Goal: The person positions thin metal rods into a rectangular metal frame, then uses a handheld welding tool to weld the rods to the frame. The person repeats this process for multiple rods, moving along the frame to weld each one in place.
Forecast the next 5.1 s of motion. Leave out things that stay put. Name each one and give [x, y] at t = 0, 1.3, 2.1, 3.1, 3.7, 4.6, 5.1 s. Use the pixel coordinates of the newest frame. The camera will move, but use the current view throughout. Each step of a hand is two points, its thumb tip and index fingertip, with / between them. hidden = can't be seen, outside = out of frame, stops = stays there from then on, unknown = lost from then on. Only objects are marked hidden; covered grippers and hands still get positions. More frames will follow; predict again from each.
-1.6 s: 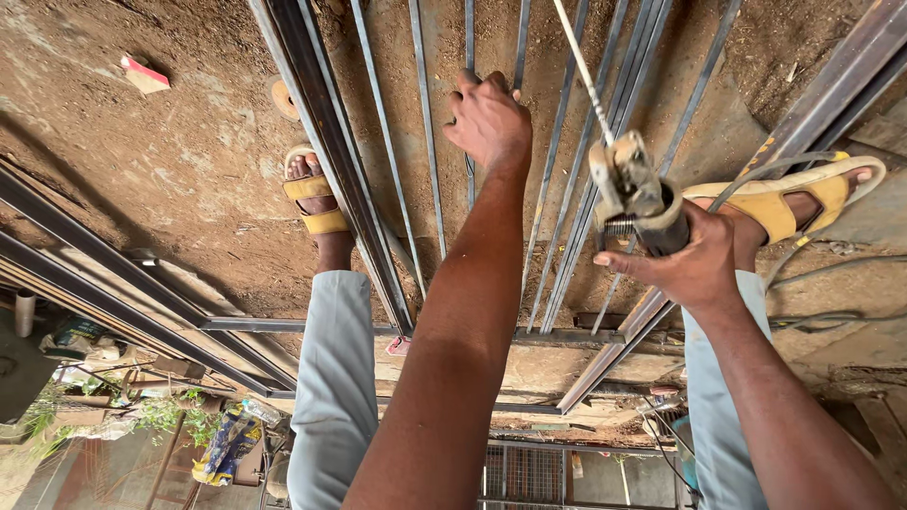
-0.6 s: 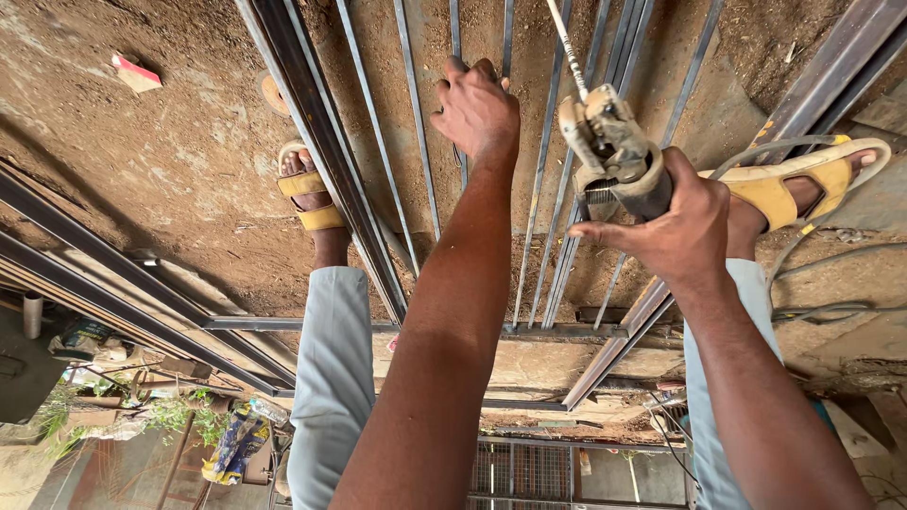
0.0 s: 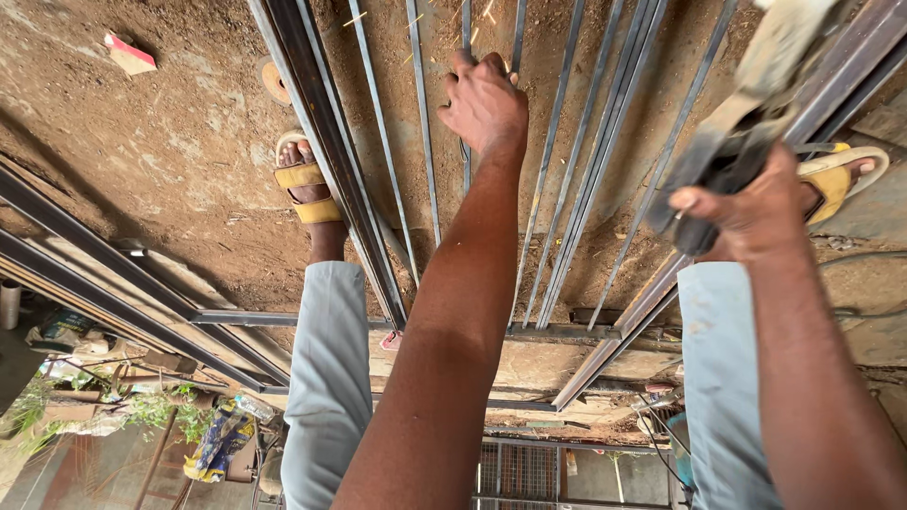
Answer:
welding electrode holder: [744, 127] [730, 118] [734, 117] [574, 190] [627, 152] [555, 190] [540, 183]
left hand: [506, 87]/[499, 76] [505, 85]/[497, 75] [497, 89]/[496, 77] [502, 79]/[499, 81] [502, 88]/[504, 79] [522, 75]/[509, 77] [527, 88]/[513, 75]
right hand: [680, 188]/[721, 139] [652, 202]/[703, 142] [660, 201]/[737, 106] [576, 228]/[628, 179] [599, 221]/[650, 171] [562, 225]/[601, 195] [550, 227]/[591, 193]

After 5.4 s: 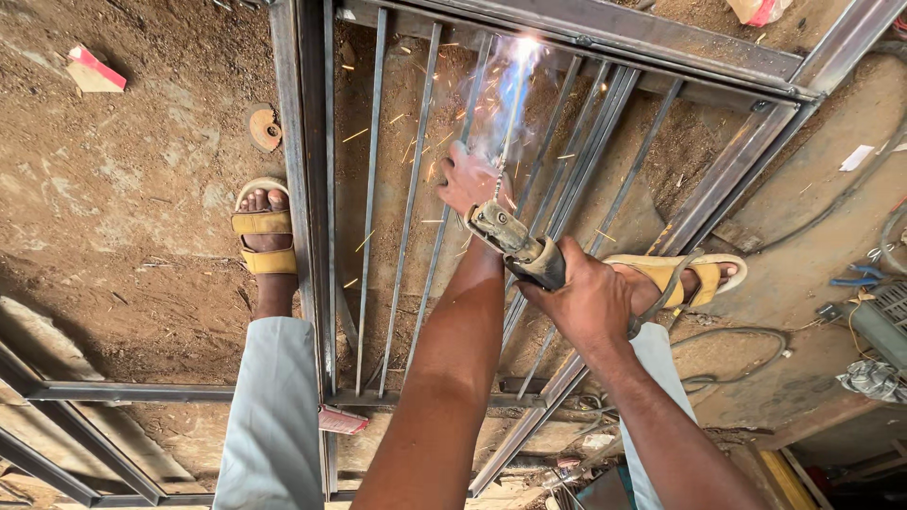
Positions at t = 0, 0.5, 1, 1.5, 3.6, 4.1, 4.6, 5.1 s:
welding electrode holder: [517, 245] [522, 244] [525, 257] [578, 289] hidden hidden hidden hidden
small tape measure: hidden hidden [471, 190] [171, 300] hidden [348, 25] [289, 53] [300, 49]
left hand: [495, 172]/[481, 151] [484, 160]/[473, 158] [483, 182]/[473, 174] [137, 279]/[158, 278] unknown
right hand: [520, 286]/[556, 251] [525, 288]/[560, 246] [521, 299]/[559, 260] [584, 315]/[613, 263] outside [359, 86]/[362, 62] [382, 125]/[396, 107] [473, 101]/[495, 110]

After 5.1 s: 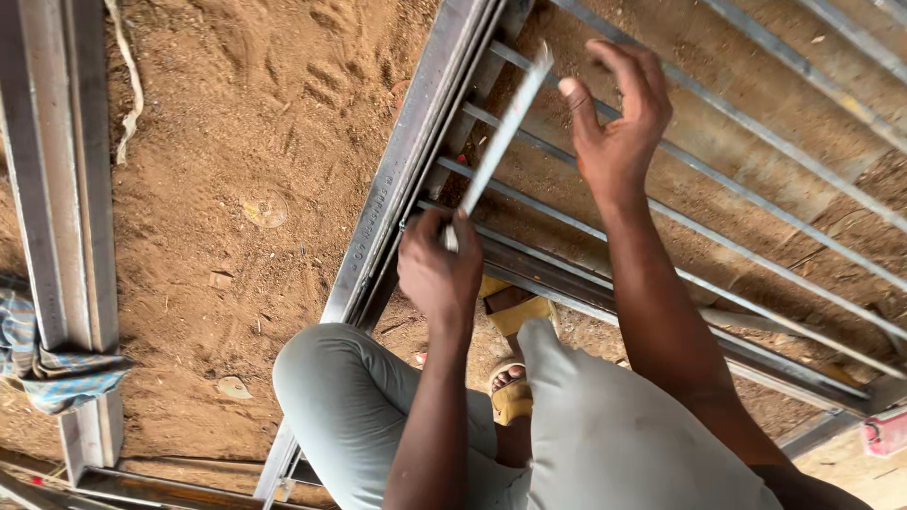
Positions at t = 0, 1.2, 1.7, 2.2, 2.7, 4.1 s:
small tape measure: [452, 238] [447, 201] [448, 202] [448, 200] [450, 205] hidden
left hand: [458, 215]/[448, 227] [455, 181]/[447, 184] [455, 179]/[448, 185] [455, 176]/[450, 182] [465, 172]/[437, 160] [558, 153]/[563, 79]
right hand: [561, 82]/[586, 52] [564, 102]/[568, 88] [567, 101]/[567, 87] [564, 99]/[567, 85] [566, 98]/[567, 84] [576, 97]/[570, 68]

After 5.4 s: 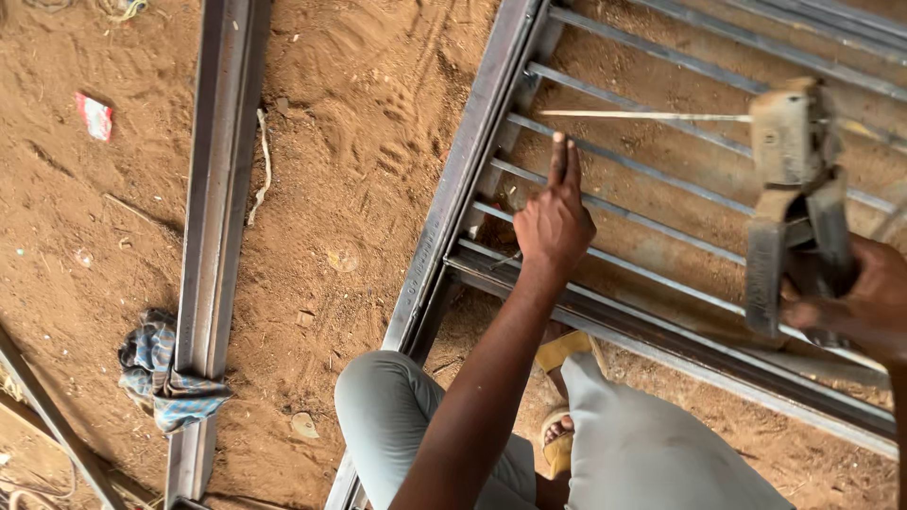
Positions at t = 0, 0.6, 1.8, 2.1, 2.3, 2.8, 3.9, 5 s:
welding electrode holder: [798, 205] [758, 169] [791, 159] [792, 163] [795, 159] [781, 158] [446, 81] hidden
small tape measure: hidden hidden hidden hidden hidden hidden [529, 313] [497, 244]
left hand: [558, 211]/[566, 140] [555, 213]/[562, 138] [568, 213]/[567, 139] [566, 212]/[566, 144] [569, 210]/[572, 145] [572, 209]/[566, 136] [518, 295]/[526, 276] [497, 225]/[493, 235]
right hand: [781, 312]/[800, 287] [741, 242]/[754, 236] [784, 184]/[786, 217] [776, 179]/[784, 213] [768, 177]/[789, 208] [758, 198]/[770, 202] [487, 110]/[484, 71] [577, 186]/[584, 174]

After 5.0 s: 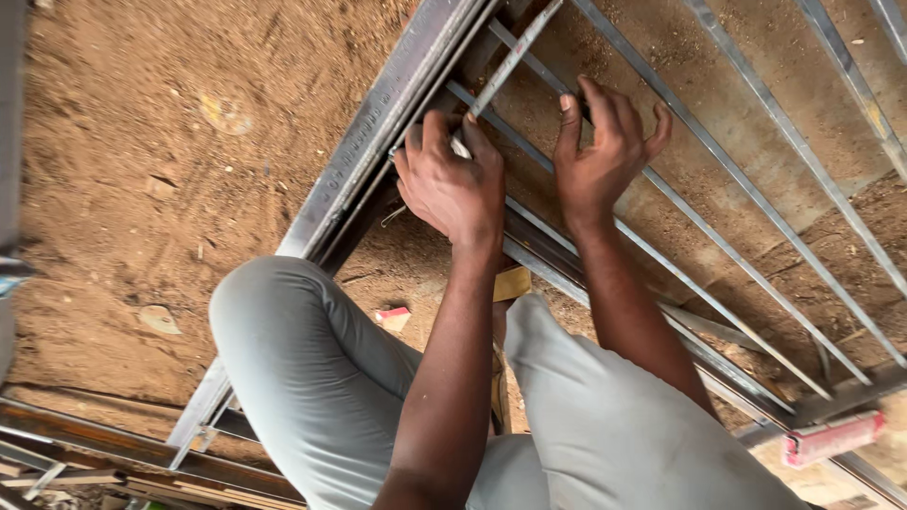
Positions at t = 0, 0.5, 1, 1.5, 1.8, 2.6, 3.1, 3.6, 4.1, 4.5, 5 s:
welding electrode holder: hidden hidden hidden hidden hidden hidden hidden outside [825, 127] [753, 133] [753, 133]
small tape measure: [459, 146] [470, 148] [478, 157] [482, 160] [481, 159] hidden hidden hidden hidden hidden hidden
left hand: [465, 121]/[457, 133] [468, 115]/[456, 132] [477, 125]/[467, 137] [480, 127]/[469, 136] [479, 126]/[468, 136] [553, 149]/[535, 95] [543, 144]/[566, 80] [530, 150]/[560, 83] [524, 142]/[562, 76] [523, 142]/[559, 76] [529, 146]/[560, 76]
right hand: [570, 93]/[581, 80] [572, 107]/[586, 87] [578, 114]/[592, 96] [580, 116]/[595, 98] [578, 115]/[593, 97] [571, 111]/[585, 94] [557, 108]/[581, 85] outside [794, 232]/[777, 163] [716, 215]/[722, 184] [721, 203]/[720, 164]

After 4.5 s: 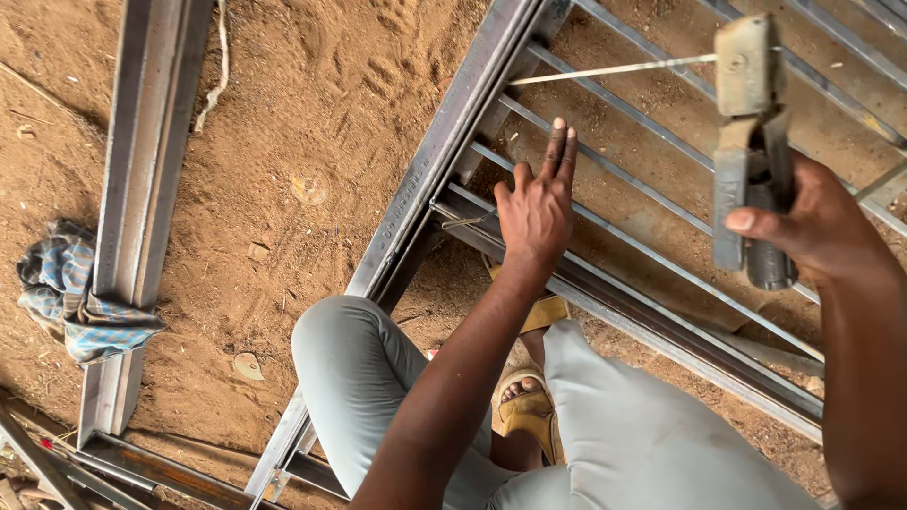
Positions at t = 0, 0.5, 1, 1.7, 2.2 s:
right hand: [733, 230]/[738, 203] [740, 219]/[736, 186] [753, 204]/[755, 190] [720, 222]/[730, 187] [718, 246]/[730, 189]

